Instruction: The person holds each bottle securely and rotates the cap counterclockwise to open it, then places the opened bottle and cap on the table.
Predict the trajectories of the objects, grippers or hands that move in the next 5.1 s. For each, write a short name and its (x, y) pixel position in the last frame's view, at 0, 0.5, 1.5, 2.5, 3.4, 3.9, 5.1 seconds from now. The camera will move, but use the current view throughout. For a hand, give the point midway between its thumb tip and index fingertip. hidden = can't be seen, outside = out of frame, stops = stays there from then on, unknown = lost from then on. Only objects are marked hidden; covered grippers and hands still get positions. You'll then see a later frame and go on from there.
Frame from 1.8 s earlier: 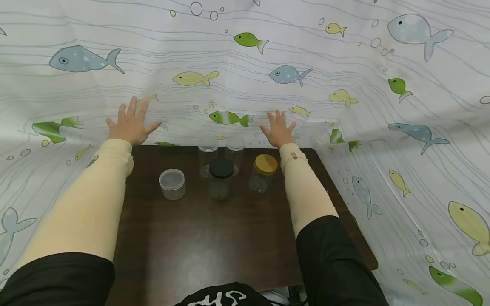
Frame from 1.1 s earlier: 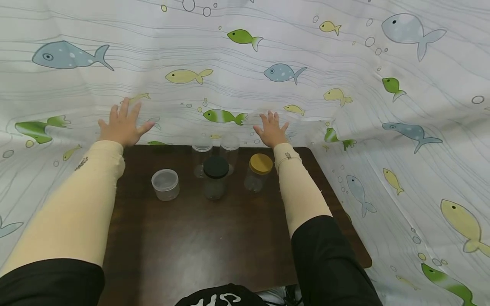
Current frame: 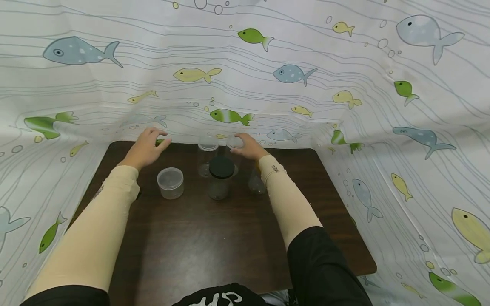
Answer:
tall clear plastic jar: (234, 157) (232, 157) (239, 126) (203, 160) (201, 174) (202, 178) (204, 189)
clear plastic screw lid: (235, 142) (235, 142) (250, 103) (224, 134) (221, 149) (224, 154) (225, 162)
left hand: (163, 136) (167, 143) (197, 129) (204, 156) (201, 170) (204, 173) (207, 184)
right hand: (228, 142) (228, 142) (241, 99) (217, 134) (214, 148) (215, 152) (223, 166)

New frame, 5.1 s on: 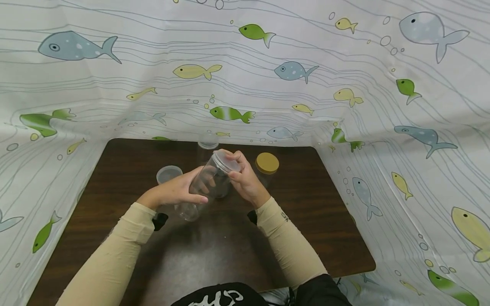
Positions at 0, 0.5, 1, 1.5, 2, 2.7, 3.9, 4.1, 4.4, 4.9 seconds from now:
clear plastic screw lid: (227, 162) (224, 159) (217, 156) (218, 157) (223, 161) (225, 163) (225, 167) (226, 169) (227, 168) (219, 161)
left hand: (208, 183) (206, 183) (201, 178) (201, 178) (203, 182) (204, 184) (205, 189) (207, 192) (208, 194) (204, 186)
right hand: (224, 165) (220, 162) (219, 156) (216, 160) (214, 159) (221, 157) (216, 164) (219, 164) (223, 162) (229, 163)

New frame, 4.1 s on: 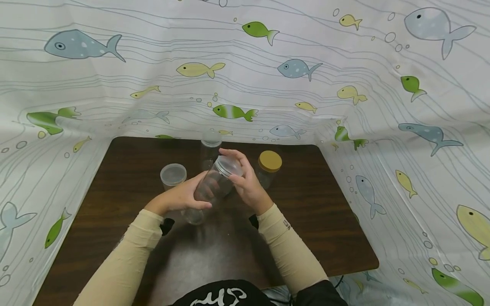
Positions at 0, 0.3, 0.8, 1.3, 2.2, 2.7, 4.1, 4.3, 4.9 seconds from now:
clear plastic screw lid: (230, 167) (230, 166) (222, 159) (228, 163) (230, 167) (220, 162) (229, 167) (228, 167) (218, 160)
right hand: (223, 162) (227, 160) (233, 161) (229, 166) (228, 161) (233, 166) (225, 162) (227, 160) (227, 167)

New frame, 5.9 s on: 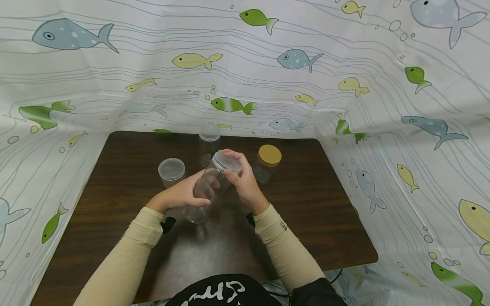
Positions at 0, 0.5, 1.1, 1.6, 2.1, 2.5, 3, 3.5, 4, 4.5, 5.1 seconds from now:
tall clear plastic jar: (209, 189) (210, 190) (199, 182) (201, 183) (208, 189) (209, 191) (203, 187) (198, 185) (205, 189) (208, 193) (200, 188)
clear plastic screw lid: (227, 162) (229, 162) (215, 155) (219, 157) (226, 163) (227, 165) (217, 158) (213, 157) (222, 163) (225, 166) (214, 160)
left hand: (211, 188) (212, 188) (201, 181) (203, 182) (208, 189) (211, 191) (204, 184) (200, 183) (206, 188) (209, 192) (201, 185)

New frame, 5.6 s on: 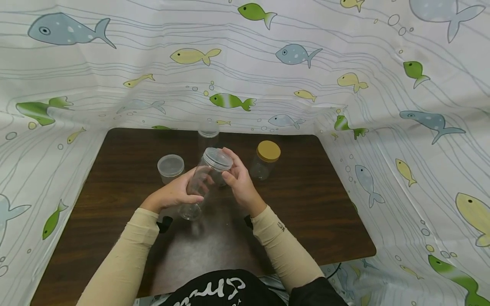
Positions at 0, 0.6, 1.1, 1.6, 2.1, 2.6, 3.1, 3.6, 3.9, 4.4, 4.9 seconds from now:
tall clear plastic jar: (203, 185) (208, 188) (202, 184) (198, 182) (203, 185) (206, 187) (205, 189) (198, 184) (191, 184) (189, 186) (188, 187)
clear plastic screw lid: (218, 159) (222, 160) (215, 155) (210, 155) (218, 159) (222, 159) (230, 154) (241, 152) (245, 156) (247, 174) (255, 188)
left hand: (203, 183) (209, 186) (203, 182) (199, 180) (203, 184) (206, 187) (205, 188) (194, 184) (190, 186) (186, 188) (185, 189)
right hand: (219, 159) (218, 155) (225, 155) (219, 160) (216, 158) (218, 159) (228, 152) (237, 146) (244, 151) (242, 172) (248, 187)

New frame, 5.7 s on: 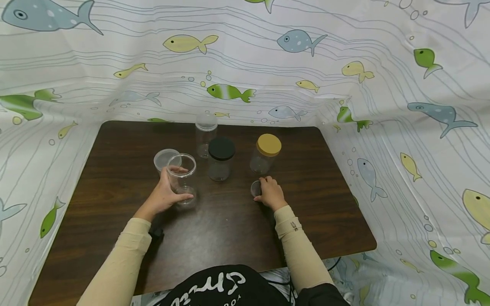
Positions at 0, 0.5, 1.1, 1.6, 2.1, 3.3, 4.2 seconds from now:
clear jar with yellow lid: (266, 154) (266, 154) (266, 154) (266, 154) (266, 154) (263, 156) (243, 181)
left hand: (180, 183) (177, 186) (179, 187) (178, 186) (178, 187) (172, 186) (211, 203)
right hand: (253, 190) (253, 189) (254, 188) (254, 188) (267, 167) (262, 158) (243, 177)

